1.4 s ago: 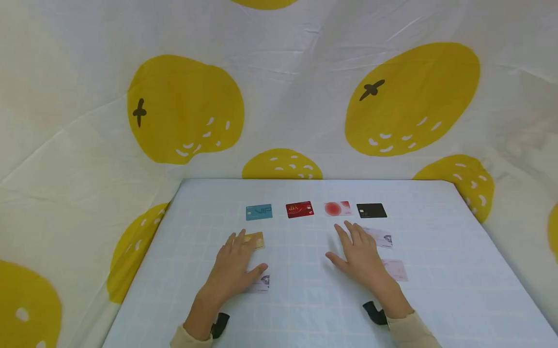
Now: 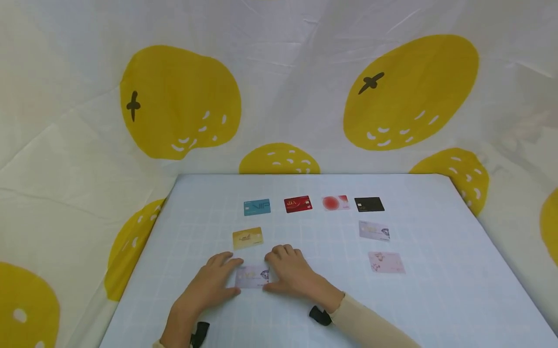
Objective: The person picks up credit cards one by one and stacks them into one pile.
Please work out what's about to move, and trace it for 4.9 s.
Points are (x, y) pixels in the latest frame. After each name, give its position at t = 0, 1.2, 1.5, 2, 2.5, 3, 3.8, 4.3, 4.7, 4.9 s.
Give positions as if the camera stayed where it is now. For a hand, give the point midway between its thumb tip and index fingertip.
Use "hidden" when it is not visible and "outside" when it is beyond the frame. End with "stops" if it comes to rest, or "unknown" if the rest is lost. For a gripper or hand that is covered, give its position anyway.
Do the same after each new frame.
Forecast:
pale lilac patterned card: (252, 276) (252, 276) (252, 276) (253, 277) (253, 277) (253, 278) (256, 275) (270, 259) (284, 250) (294, 244)
left hand: (239, 279) (239, 281) (240, 280) (239, 282) (239, 281) (239, 280) (241, 275) (254, 259) (268, 249) (278, 242)
right hand: (263, 276) (264, 281) (264, 280) (265, 279) (266, 276) (266, 276) (269, 269) (283, 254) (298, 243) (308, 238)

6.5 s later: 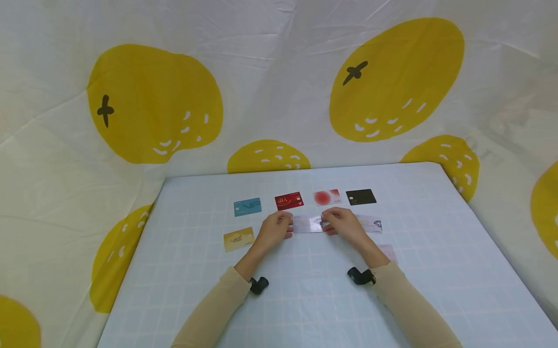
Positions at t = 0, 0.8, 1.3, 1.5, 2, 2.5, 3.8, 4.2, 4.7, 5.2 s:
left hand: (291, 217) (291, 217) (291, 219) (288, 219) (263, 225) (236, 234) (222, 243) stops
right hand: (323, 216) (322, 217) (322, 217) (320, 217) (303, 218) (276, 219) (248, 237) stops

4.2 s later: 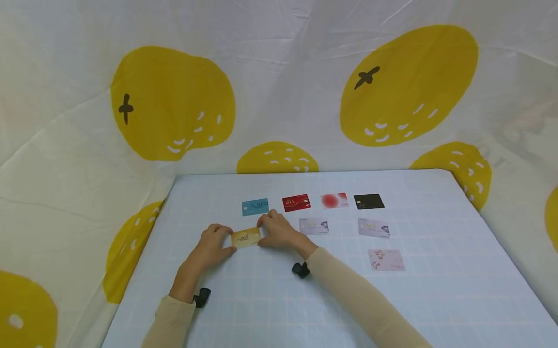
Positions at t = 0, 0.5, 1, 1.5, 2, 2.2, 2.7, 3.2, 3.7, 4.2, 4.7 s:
gold card: (246, 238) (246, 238) (246, 237) (246, 237) (246, 236) (245, 238) (245, 236) (247, 235) (252, 234) (261, 230) (275, 227)
left hand: (231, 243) (231, 243) (231, 242) (231, 242) (230, 240) (229, 239) (228, 238) (230, 236) (234, 235) (245, 232) (257, 225)
right hand: (256, 237) (256, 237) (255, 236) (256, 234) (256, 234) (255, 233) (256, 231) (258, 228) (263, 226) (274, 222) (289, 218)

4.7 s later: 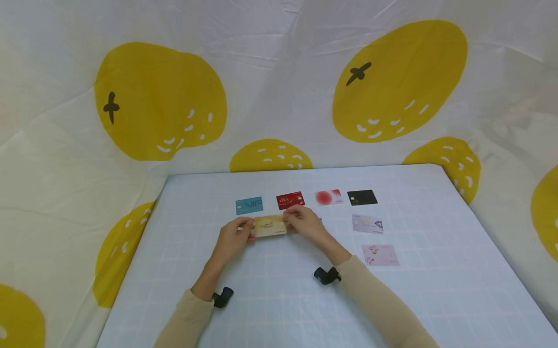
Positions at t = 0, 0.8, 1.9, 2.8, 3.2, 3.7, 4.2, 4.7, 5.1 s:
gold card: (269, 226) (299, 221) (310, 222) stops
left hand: (251, 224) (283, 219) (295, 219) (295, 220) (296, 221) (296, 221) (295, 221) (286, 221) (257, 216)
right hand: (283, 216) (313, 212) (324, 214) (322, 217) (322, 218) (322, 218) (322, 218) (317, 215) (300, 208)

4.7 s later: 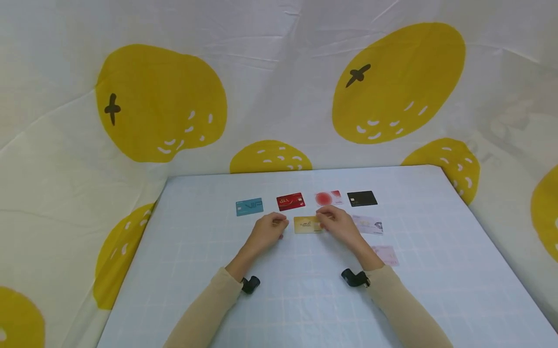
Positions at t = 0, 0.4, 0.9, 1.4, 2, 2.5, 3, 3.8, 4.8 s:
blue VIP card: (249, 207) (249, 207) (249, 207) (249, 207) (248, 206) (249, 207) (249, 206) (248, 208) (265, 206)
left hand: (286, 222) (258, 217) (229, 206) (228, 201) (229, 199) (231, 200) (231, 200) (228, 201) (243, 200)
right hand: (317, 215) (301, 209) (275, 197) (263, 194) (260, 195) (262, 195) (262, 195) (264, 195) (283, 195)

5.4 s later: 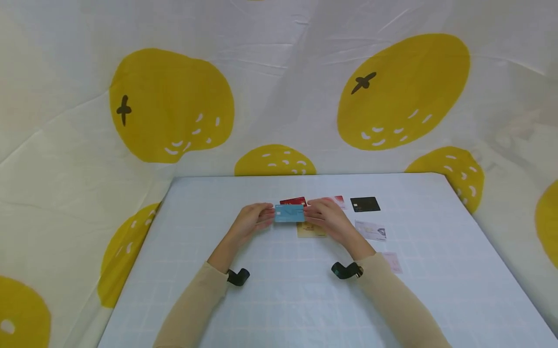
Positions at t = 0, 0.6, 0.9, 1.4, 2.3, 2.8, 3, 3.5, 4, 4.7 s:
blue VIP card: (289, 213) (308, 221) (311, 224) (313, 228) stops
left hand: (268, 206) (287, 213) (293, 217) stops
right hand: (310, 203) (329, 211) (332, 214) (333, 217) (331, 218) (332, 218) (332, 218) (329, 208) (313, 193) (304, 202)

